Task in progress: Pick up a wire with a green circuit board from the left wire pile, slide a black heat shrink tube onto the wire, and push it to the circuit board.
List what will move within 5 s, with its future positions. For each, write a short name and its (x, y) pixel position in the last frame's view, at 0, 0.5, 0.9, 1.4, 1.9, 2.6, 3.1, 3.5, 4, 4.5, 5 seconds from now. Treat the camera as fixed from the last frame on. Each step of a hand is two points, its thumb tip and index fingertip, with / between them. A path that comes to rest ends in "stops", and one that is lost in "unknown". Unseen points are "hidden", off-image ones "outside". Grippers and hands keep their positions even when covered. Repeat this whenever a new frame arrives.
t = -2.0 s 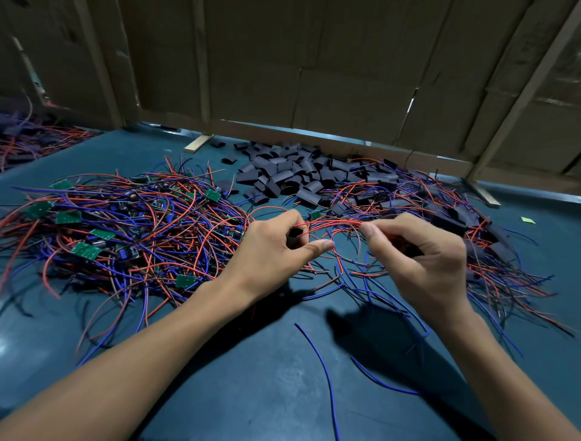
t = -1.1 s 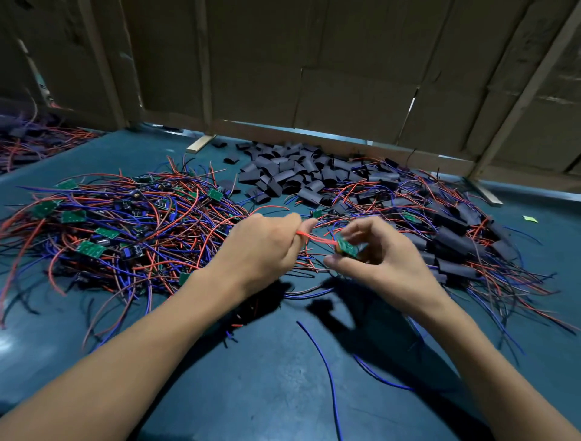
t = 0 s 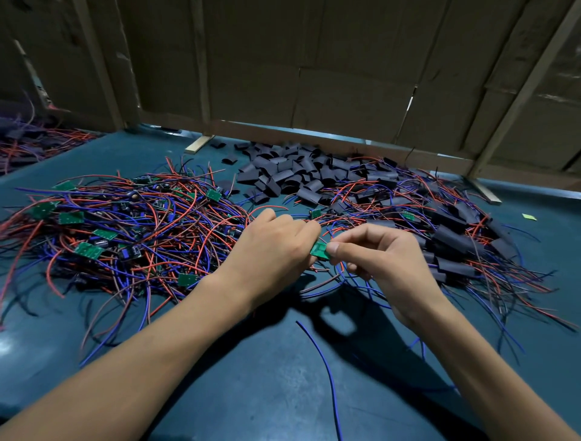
wired green circuit board: (320, 250) (319, 247) (319, 254) (356, 233) (466, 236) stops
black heat shrink tube: hidden hidden (315, 254) (356, 233) (466, 236) stops
wired green circuit board: hidden hidden hidden hidden (250, 281) (250, 281) (250, 281) (265, 288) (285, 229) (304, 225) (301, 239)
black heat shrink tube: hidden hidden hidden hidden hidden (344, 212) (336, 258) (380, 221) (405, 220) (370, 226) (367, 238)
left hand: (309, 252)/(302, 241) (321, 251)/(307, 240) (308, 253)/(310, 241) (332, 242)/(374, 192) (276, 195)/(275, 172) (360, 191)/(347, 182) (355, 247)/(332, 209) (309, 298)/(300, 277) (315, 186)/(325, 175) (326, 215)/(323, 215) (339, 254)/(334, 216)
right hand: (330, 249)/(332, 248) (331, 246)/(326, 244) (317, 252)/(318, 249) (343, 247)/(339, 237) (472, 240)/(470, 232) (345, 236)/(361, 198) (327, 263)/(318, 255) (368, 221)/(361, 208) (412, 201)/(386, 207) (362, 238)/(366, 213) (363, 237)/(363, 227)

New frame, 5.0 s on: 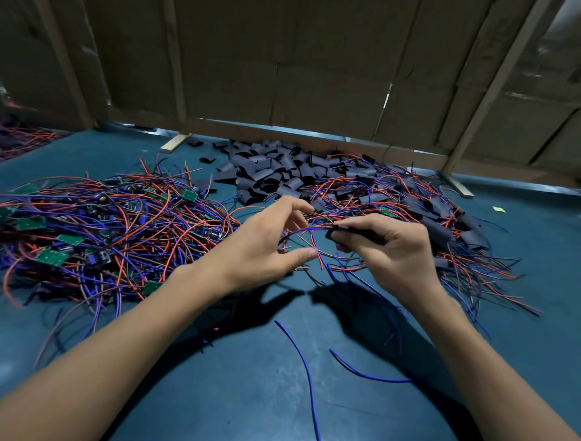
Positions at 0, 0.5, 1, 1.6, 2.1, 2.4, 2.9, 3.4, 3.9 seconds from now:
wired green circuit board: (277, 238) (293, 229) (314, 229) (322, 238) (412, 228) hidden hidden hidden hidden
black heat shrink tube: (343, 235) (345, 233) (334, 234) (332, 239) (412, 228) hidden hidden hidden hidden
wired green circuit board: (296, 211) (296, 211) (296, 211) (296, 211) (296, 211) (296, 211) (291, 209) (288, 208) (282, 162)
black heat shrink tube: hidden hidden hidden hidden hidden (261, 182) (324, 220) (354, 230) (363, 217)
left hand: (316, 251)/(311, 214) (301, 232)/(313, 200) (311, 222)/(308, 220) (314, 236)/(309, 235) (253, 196)/(257, 183) (266, 188)/(260, 178) (328, 230)/(316, 226) (298, 215)/(290, 206) (282, 160)/(286, 158)
right hand: (339, 234)/(339, 224) (333, 248)/(341, 208) (324, 248)/(336, 200) (321, 248)/(327, 219) (405, 235)/(403, 216) (382, 228)/(367, 202) (336, 231)/(325, 213) (355, 233)/(343, 220) (360, 217)/(350, 214)

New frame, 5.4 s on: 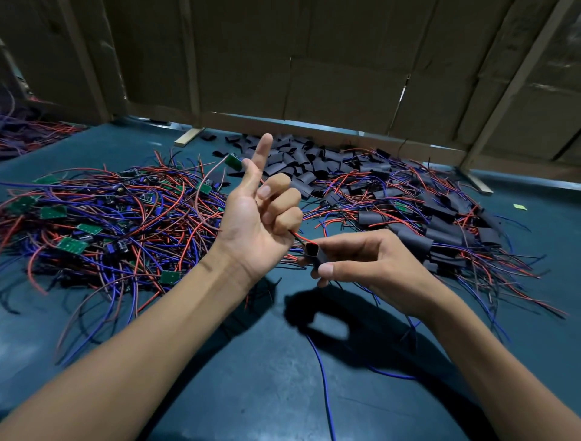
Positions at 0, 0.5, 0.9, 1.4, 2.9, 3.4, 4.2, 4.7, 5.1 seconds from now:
wired green circuit board: (233, 162) (235, 156) (244, 147) (310, 174) (349, 222) (439, 217) hidden hidden hidden
black heat shrink tube: (315, 255) (317, 258) (319, 264) (339, 232) (359, 228) (439, 217) hidden hidden hidden
wired green circuit board: hidden hidden hidden hidden hidden hidden hidden (244, 230) (261, 170)
black heat shrink tube: (257, 195) (257, 195) (257, 195) (257, 195) (257, 195) (257, 192) (352, 224) (373, 222) (373, 220)
left hand: (255, 156)/(276, 137) (258, 153)/(281, 132) (266, 148)/(298, 128) (328, 187)/(338, 183) (341, 219)/(343, 221) (263, 199)/(252, 196) (357, 216)/(349, 230) (247, 235)/(247, 225) (268, 177)/(264, 173)
right hand: (323, 273)/(308, 252) (324, 277)/(306, 251) (327, 278)/(307, 261) (340, 238)/(335, 233) (349, 229)/(348, 204) (434, 223)/(432, 209) (351, 229)/(357, 189) (354, 227)/(365, 193) (350, 231)/(365, 195)

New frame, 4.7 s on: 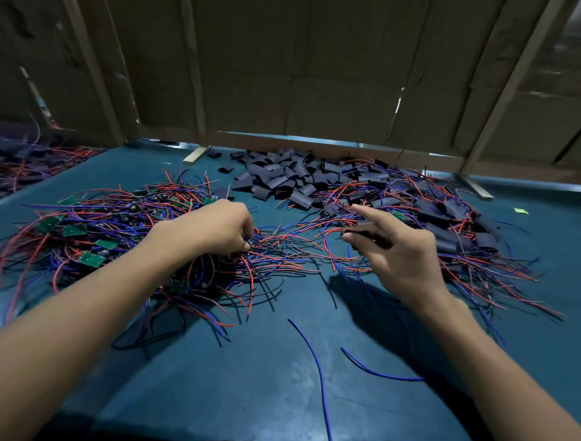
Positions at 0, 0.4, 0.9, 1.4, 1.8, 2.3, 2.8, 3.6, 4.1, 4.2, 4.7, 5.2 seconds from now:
wired green circuit board: (247, 242) (261, 186) (302, 205) (320, 222) (303, 206) (258, 169) (262, 169) (301, 196) (325, 218) (328, 220) (332, 223) (351, 225)
black heat shrink tube: (365, 231) (365, 228) (357, 219) (337, 244) (330, 254) (311, 260) (315, 254) (323, 240) (335, 228) (336, 227) (339, 226) (353, 226)
left hand: (250, 246)/(250, 237) (267, 192)/(264, 188) (306, 201)/(310, 205) (322, 234)/(324, 225) (303, 205)/(304, 205) (262, 170)/(262, 173) (264, 170)/(265, 180) (298, 191)/(306, 197) (323, 215)/(313, 213) (324, 216)/(314, 214) (322, 217)/(315, 219) (330, 225)/(344, 225)
right hand: (349, 236)/(357, 203) (346, 239)/(358, 206) (346, 229)/(355, 207) (334, 238)/(328, 222) (325, 258)/(318, 239) (305, 273)/(309, 259) (314, 273)/(310, 247) (316, 251)/(321, 243) (328, 239)/(341, 216) (329, 237)/(343, 215) (333, 234)/(346, 211) (344, 228)/(354, 208)

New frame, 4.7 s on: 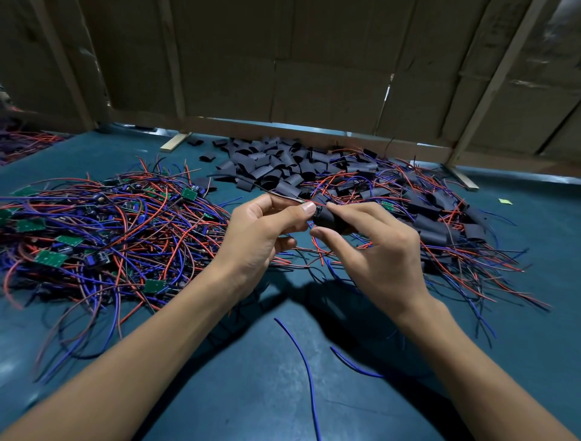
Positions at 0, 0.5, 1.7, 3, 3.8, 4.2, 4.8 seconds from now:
wired green circuit board: (321, 216) (341, 217) hidden hidden hidden hidden hidden
black heat shrink tube: (329, 218) (343, 218) hidden hidden hidden hidden hidden
wired green circuit board: hidden hidden (306, 176) (415, 209) (389, 229) (385, 231) (378, 234)
black heat shrink tube: hidden hidden hidden (282, 190) (293, 204) (293, 207) (299, 232)
left hand: (311, 209)/(302, 211) (319, 217)/(334, 217) (324, 161)/(314, 166) (288, 205)/(292, 184) (298, 224)/(298, 187) (300, 225)/(298, 188) (300, 235)/(304, 216)
right hand: (322, 227)/(336, 203) (334, 221)/(344, 199) (332, 224)/(332, 202) (404, 177)/(375, 191) (356, 213)/(348, 226) (356, 216)/(350, 231) (338, 232)/(347, 245)

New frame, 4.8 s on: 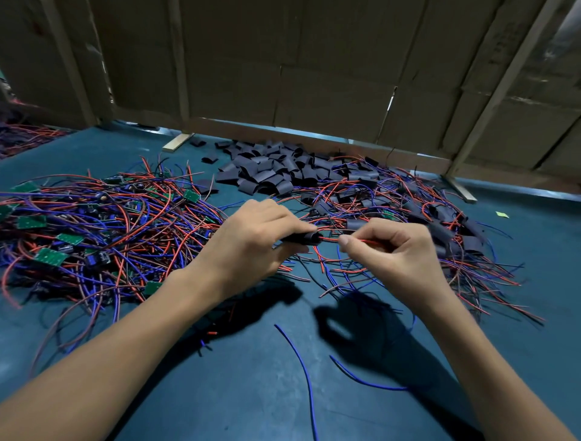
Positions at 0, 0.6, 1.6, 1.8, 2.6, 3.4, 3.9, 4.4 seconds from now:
wired green circuit board: (381, 244) (352, 223) (324, 236) (324, 232) (441, 220) hidden hidden hidden
black heat shrink tube: (302, 238) (280, 213) (308, 235) (314, 233) (441, 220) hidden hidden hidden
wired green circuit board: hidden hidden hidden hidden hidden (311, 148) (361, 249) (374, 250)
left hand: (303, 242)/(307, 223) (277, 226)/(283, 202) (298, 240)/(306, 212) (307, 240)/(313, 212) (216, 199)/(214, 183) (314, 137)/(319, 143) (324, 177)/(328, 191) (287, 194)/(277, 190)
right hand: (342, 240)/(350, 254) (353, 227)/(340, 217) (329, 238)/(330, 240) (330, 235)/(329, 237) (432, 223)/(440, 207) (376, 214)/(369, 205) (352, 234)/(334, 235) (353, 222)/(337, 232)

